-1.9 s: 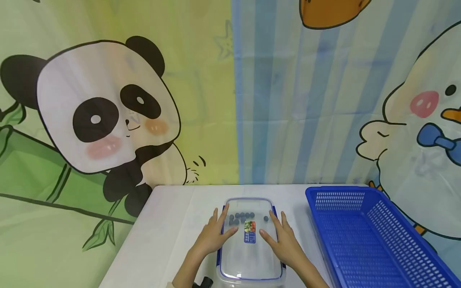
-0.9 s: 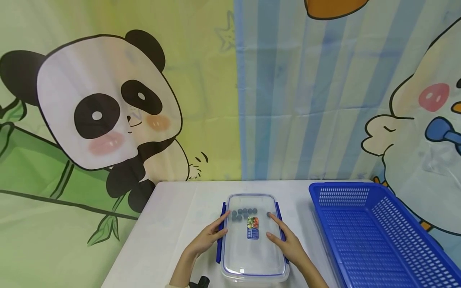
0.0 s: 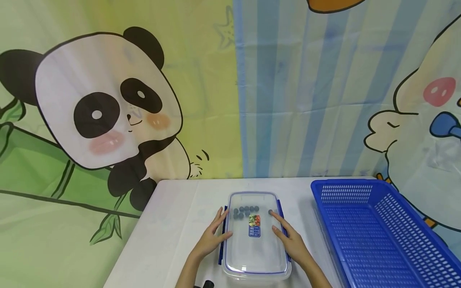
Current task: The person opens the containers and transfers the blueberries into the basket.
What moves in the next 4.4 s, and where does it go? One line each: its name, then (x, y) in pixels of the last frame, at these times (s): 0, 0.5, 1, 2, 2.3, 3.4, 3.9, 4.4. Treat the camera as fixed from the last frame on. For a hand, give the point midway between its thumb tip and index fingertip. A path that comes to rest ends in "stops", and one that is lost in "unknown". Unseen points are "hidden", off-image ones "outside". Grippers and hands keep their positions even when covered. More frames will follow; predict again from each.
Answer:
right hand: (271, 220) (275, 221) (275, 222) (275, 224) (278, 224) (278, 222) (277, 220) (282, 216)

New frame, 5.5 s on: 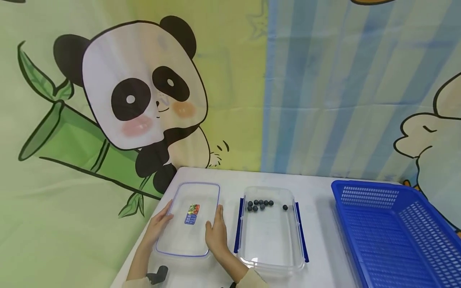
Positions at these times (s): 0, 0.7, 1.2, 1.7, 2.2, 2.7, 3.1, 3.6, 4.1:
left hand: (169, 209) (177, 209) (177, 208) (219, 204) (237, 211) stops
right hand: (213, 214) (214, 218) (212, 223) (228, 247) (266, 203) (253, 205) stops

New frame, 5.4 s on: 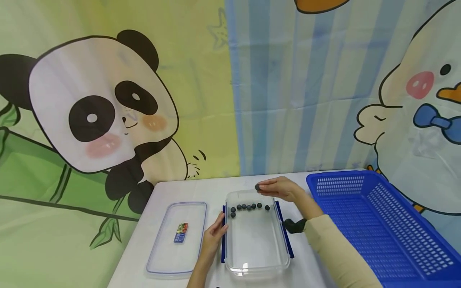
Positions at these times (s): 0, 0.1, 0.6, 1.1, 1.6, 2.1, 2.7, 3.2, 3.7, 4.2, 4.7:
blueberry: (257, 187) (274, 182) (341, 205) (345, 222) hidden hidden hidden hidden hidden hidden hidden
blueberry: (233, 214) (233, 214) (233, 214) (233, 214) (233, 214) (233, 214) (233, 214) (233, 214) (233, 215) (244, 195) (323, 187)
right hand: (260, 187) (275, 183) (344, 206) (350, 223) (341, 198) (250, 191) (234, 213) (234, 214) (232, 215) (246, 195) (328, 190)

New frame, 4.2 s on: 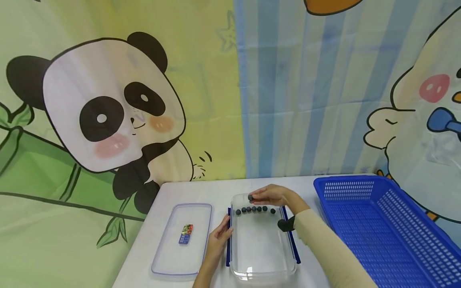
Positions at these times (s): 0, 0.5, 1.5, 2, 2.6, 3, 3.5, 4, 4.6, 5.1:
blueberry: (251, 198) (334, 193) (369, 232) (376, 286) stops
right hand: (252, 198) (336, 194) (377, 230) (340, 202) (249, 191) (243, 208) (245, 212) (246, 215) (242, 210) (246, 210)

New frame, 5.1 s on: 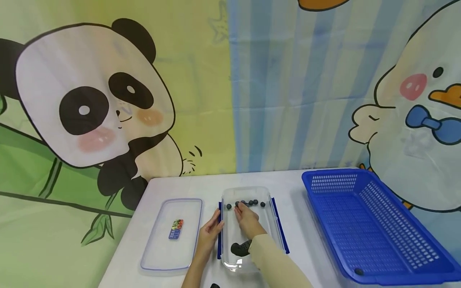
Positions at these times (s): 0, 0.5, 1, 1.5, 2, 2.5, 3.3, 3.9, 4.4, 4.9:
blueberry: (237, 204) (270, 175) (329, 187) (349, 209) (350, 209) (342, 204) (330, 196) stops
right hand: (237, 204) (273, 177) (333, 188) (353, 207) (353, 210) (338, 192) (238, 195) (234, 208) (232, 206) (230, 205)

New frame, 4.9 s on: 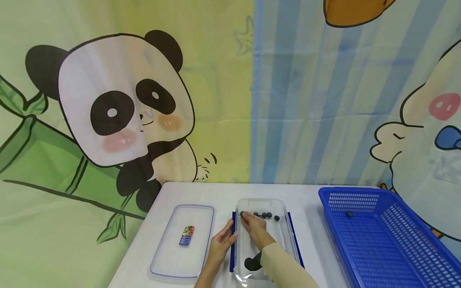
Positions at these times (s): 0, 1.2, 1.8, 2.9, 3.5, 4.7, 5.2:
blueberry: (242, 214) (348, 211) (375, 249) hidden hidden hidden hidden
right hand: (243, 214) (353, 211) (379, 248) (335, 212) (260, 207) (261, 216) (259, 216)

